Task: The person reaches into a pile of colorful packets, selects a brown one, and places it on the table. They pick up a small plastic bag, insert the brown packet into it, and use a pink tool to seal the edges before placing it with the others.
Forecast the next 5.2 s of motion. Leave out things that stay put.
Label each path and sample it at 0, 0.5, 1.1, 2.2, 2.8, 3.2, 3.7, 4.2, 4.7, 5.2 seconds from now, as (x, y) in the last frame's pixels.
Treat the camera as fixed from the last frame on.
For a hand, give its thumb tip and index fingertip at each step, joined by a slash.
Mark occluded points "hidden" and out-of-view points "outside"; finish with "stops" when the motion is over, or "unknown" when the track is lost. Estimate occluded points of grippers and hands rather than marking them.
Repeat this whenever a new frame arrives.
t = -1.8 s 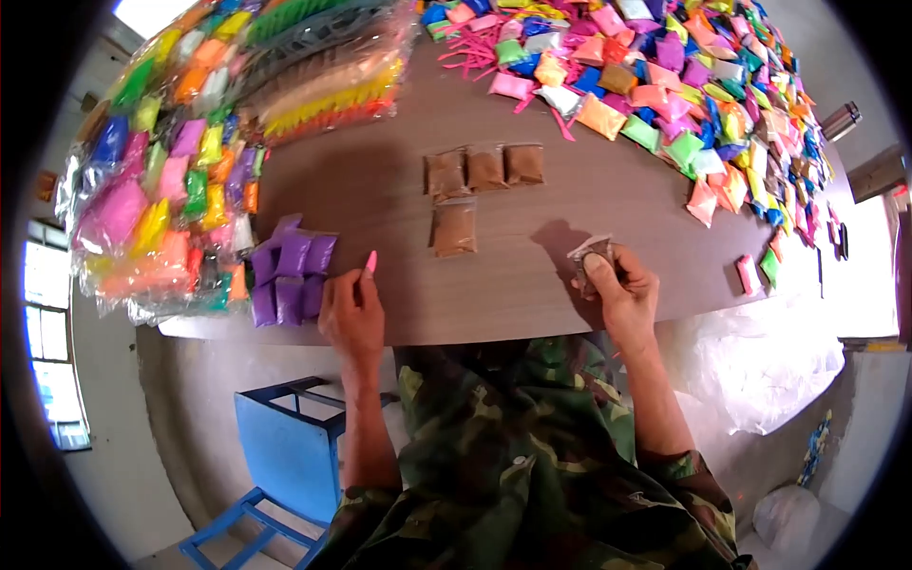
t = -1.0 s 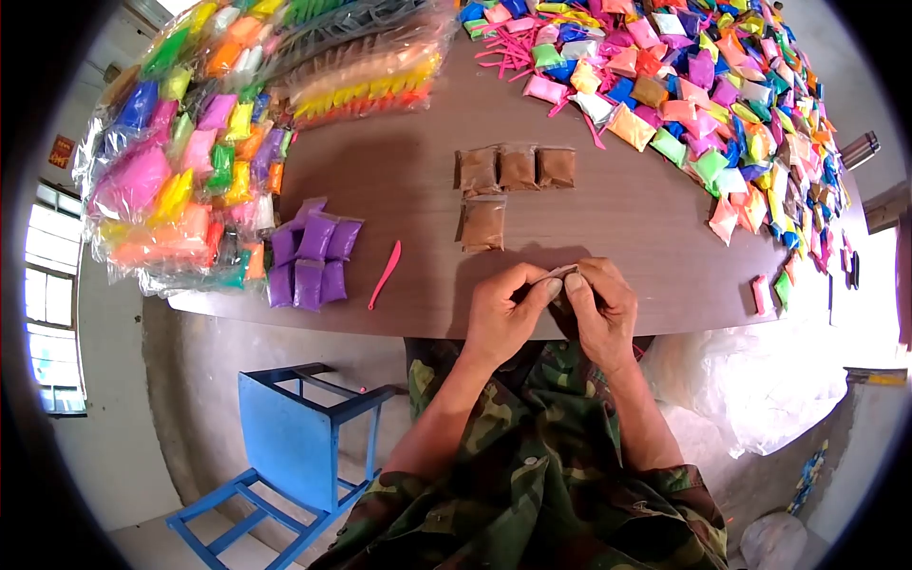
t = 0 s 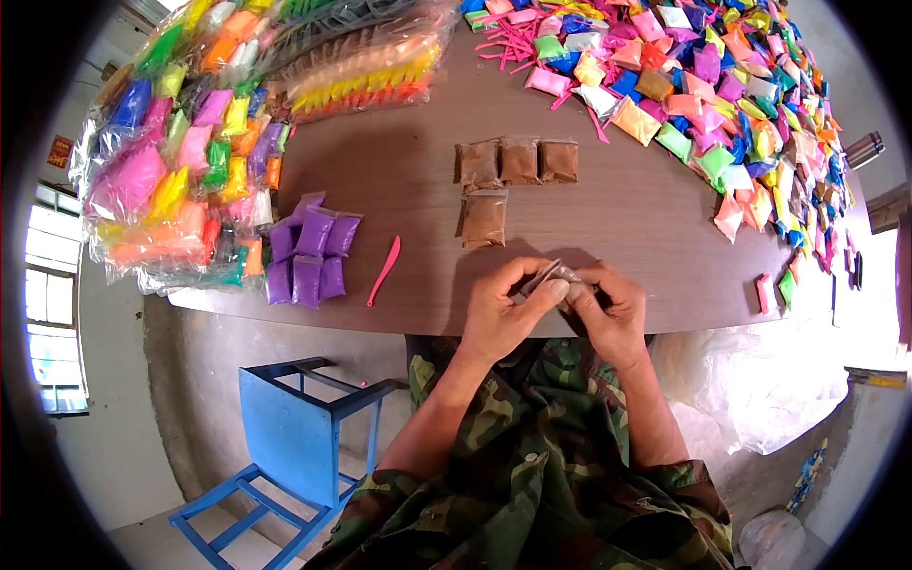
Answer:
brown packet in small clear bag: (557, 282) (554, 290) (553, 277) (556, 292) (551, 286) (551, 275) (551, 270) (554, 267) (549, 269) (546, 268)
left hand: (558, 283)/(556, 276) (547, 278)/(549, 276) (552, 279)/(548, 278) (550, 277)/(547, 277) (557, 284)/(554, 280) (546, 274)/(547, 275) (545, 275)/(543, 274) (549, 273)/(550, 274) (543, 274)/(540, 277) (535, 273)/(531, 279)
right hand: (571, 285)/(570, 277) (563, 295)/(563, 284) (566, 287)/(565, 280) (564, 292)/(564, 283) (570, 284)/(563, 281) (569, 281)/(564, 271) (574, 278)/(571, 269) (578, 277)/(580, 258) (576, 276)/(574, 262) (570, 277)/(563, 264)

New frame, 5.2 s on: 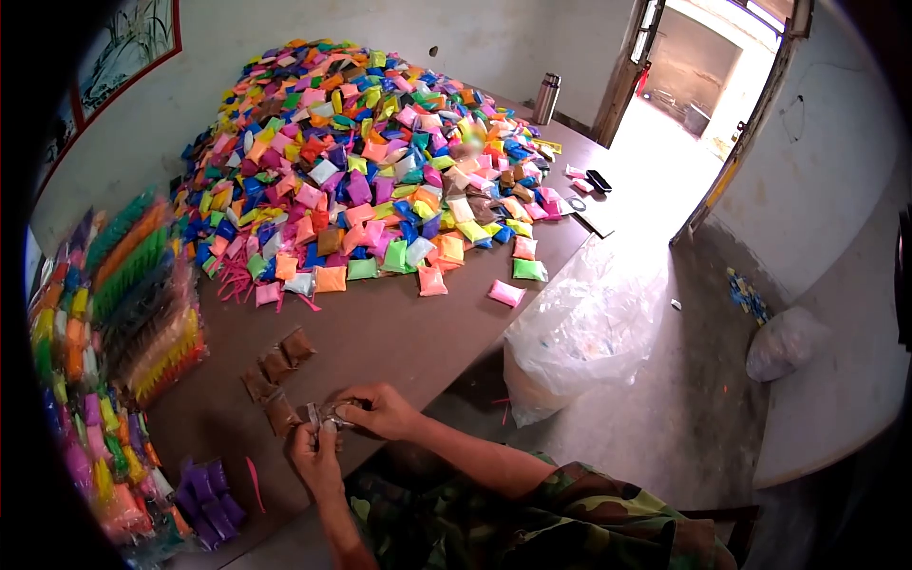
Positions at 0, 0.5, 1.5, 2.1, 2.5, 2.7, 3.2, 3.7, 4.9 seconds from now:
brown packet in small clear bag: (326, 416) (323, 420) (335, 410) (333, 417) (339, 415) (339, 417) (345, 423) (349, 423) (329, 400)
left hand: (325, 424)/(327, 429) (329, 428)/(326, 425) (345, 421)/(342, 416) (336, 419)/(334, 412) (341, 419)/(340, 417) (338, 421)/(339, 419) (335, 419)/(339, 421) stops

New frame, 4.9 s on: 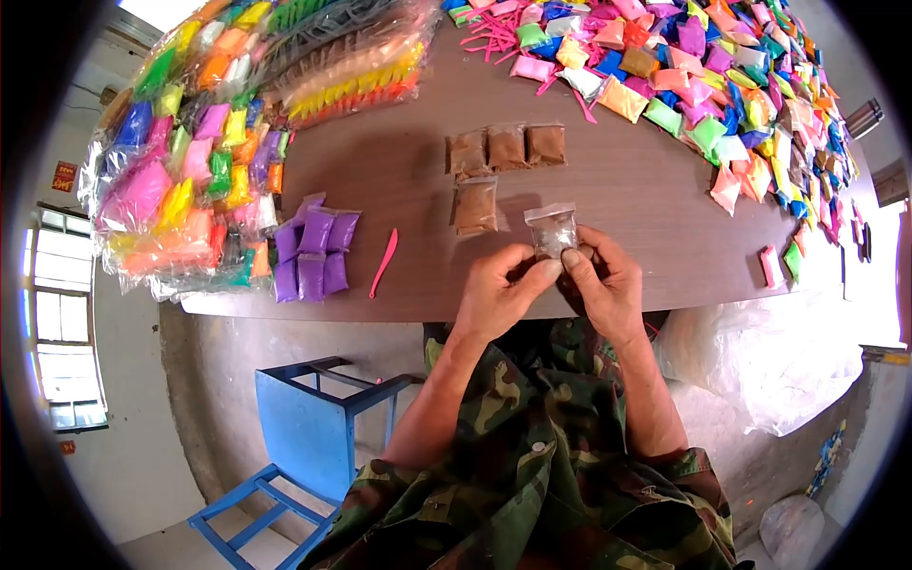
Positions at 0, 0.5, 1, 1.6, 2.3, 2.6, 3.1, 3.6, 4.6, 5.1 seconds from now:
brown packet in small clear bag: (553, 232) (548, 232) (554, 233) (553, 242) (547, 252) (551, 260) (617, 237) (593, 246) (606, 251) (614, 251)
pink plastic sculpting tool: (385, 262) (385, 262) (385, 262) (385, 262) (385, 262) (385, 262) (385, 262) (385, 262) (391, 260) (403, 273)
left hand: (550, 261)/(543, 270) (548, 264)/(542, 264) (551, 267)/(544, 274) (548, 265)/(542, 269) (544, 261)/(542, 260) (542, 259)/(535, 268) (537, 258)/(537, 251) (538, 261)/(539, 254) (390, 271)/(383, 269) (409, 284)/(403, 281)
right hand: (565, 255)/(566, 235) (563, 256)/(564, 234) (567, 254)/(566, 237) (561, 258)/(564, 243) (558, 258)/(558, 250) (563, 259)/(561, 250) (617, 236)/(625, 228) (595, 278)/(598, 246) (609, 276)/(615, 248) (625, 284)/(632, 266)

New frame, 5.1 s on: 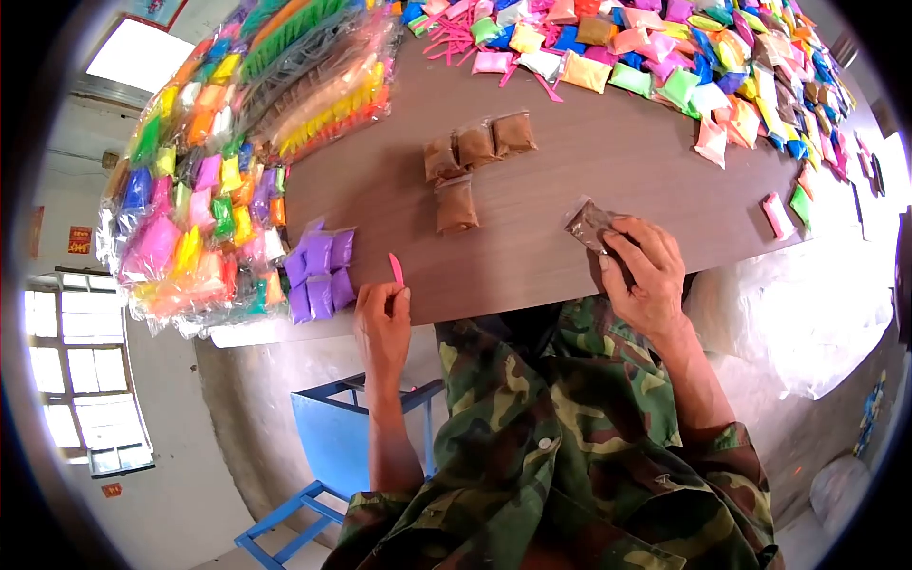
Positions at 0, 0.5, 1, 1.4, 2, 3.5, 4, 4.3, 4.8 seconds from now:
pink plastic sculpting tool: (399, 281) (419, 283) (508, 269) (580, 232) (587, 208) (565, 210) (560, 222) (572, 245) (574, 245)
left hand: (404, 290)/(399, 288) (412, 293)/(408, 288) (496, 279)/(489, 277) (573, 234)/(569, 227) (581, 206)/(571, 208) (564, 209)/(552, 212) (559, 223)/(550, 231) (566, 244)/(556, 251) (570, 245)/(561, 249)
right hand: (612, 259)/(613, 238) (612, 253)/(615, 237) (605, 255)/(609, 238) (603, 255)/(608, 236) (603, 255)/(604, 236) (601, 246)/(608, 228) (610, 240)/(609, 229) stops

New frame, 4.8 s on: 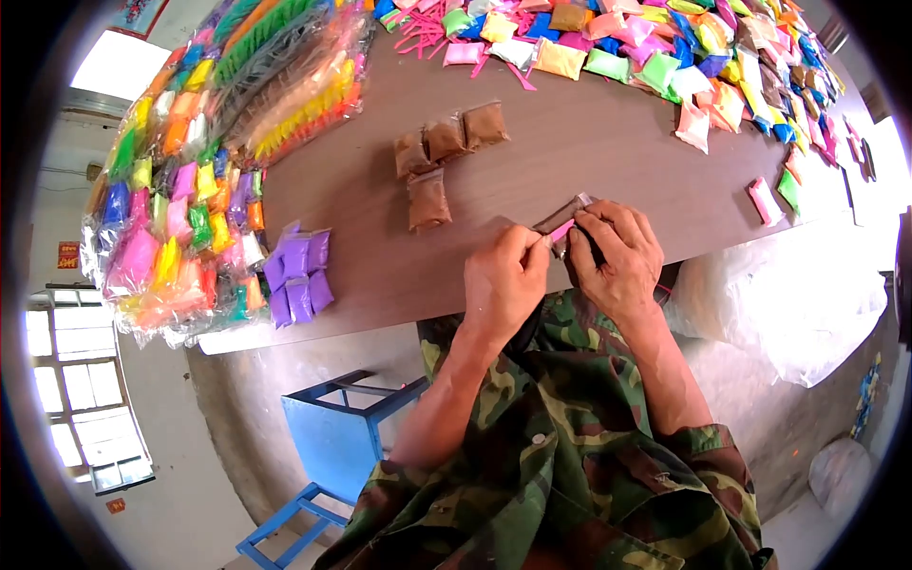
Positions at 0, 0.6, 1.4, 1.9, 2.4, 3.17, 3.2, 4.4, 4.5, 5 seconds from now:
brown packet in small clear bag: (564, 221) (564, 226) (557, 225) (554, 224) (555, 224) (596, 234) (597, 234) (600, 226) (597, 228) (586, 223)
pink plastic sculpting tool: (550, 238) (529, 232) (534, 233) (523, 228) (527, 223) (556, 241) (566, 241) (590, 226) (578, 221) (574, 234)
left hand: (546, 237)/(536, 243) (522, 233)/(516, 242) (531, 239)/(526, 243) (520, 229)/(516, 235) (524, 223)/(515, 231) (550, 245)/(543, 249) (557, 246)/(549, 249) (580, 222)/(571, 228) (573, 223)/(562, 226) (569, 235)/(560, 240)
right hand: (583, 232)/(584, 216) (579, 232)/(589, 220) (579, 235)/(589, 227) (578, 236)/(588, 229) (575, 239)/(589, 227) (617, 224)/(617, 225) (618, 224)/(618, 223) (617, 220)/(623, 222) (617, 221)/(625, 223) (603, 242)/(609, 225)

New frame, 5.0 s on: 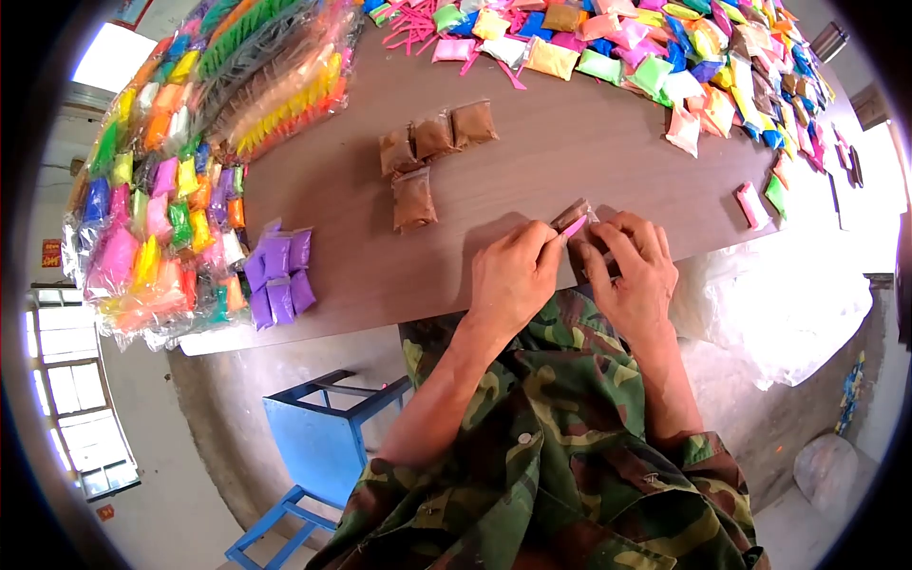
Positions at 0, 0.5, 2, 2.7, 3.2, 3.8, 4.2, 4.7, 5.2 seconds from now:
pink plastic sculpting tool: (563, 235) (559, 232) (563, 247) (533, 224) (543, 229) (564, 244) (554, 245) (473, 266) (377, 263)
left hand: (558, 237)/(548, 241) (556, 236)/(544, 239) (556, 250)/(548, 254) (532, 226)/(522, 236) (540, 234)/(528, 243) (557, 245)/(547, 251) (548, 247)/(538, 252) (467, 273)/(460, 279) (375, 267)/(372, 276)
right hand: (593, 244)/(599, 227) (595, 245)/(603, 230) (598, 245)/(600, 231) (586, 244)/(597, 223) (591, 239)/(599, 224) (588, 242)/(601, 224) (587, 241)/(600, 226) (581, 270)/(589, 233) (576, 272)/(582, 238)

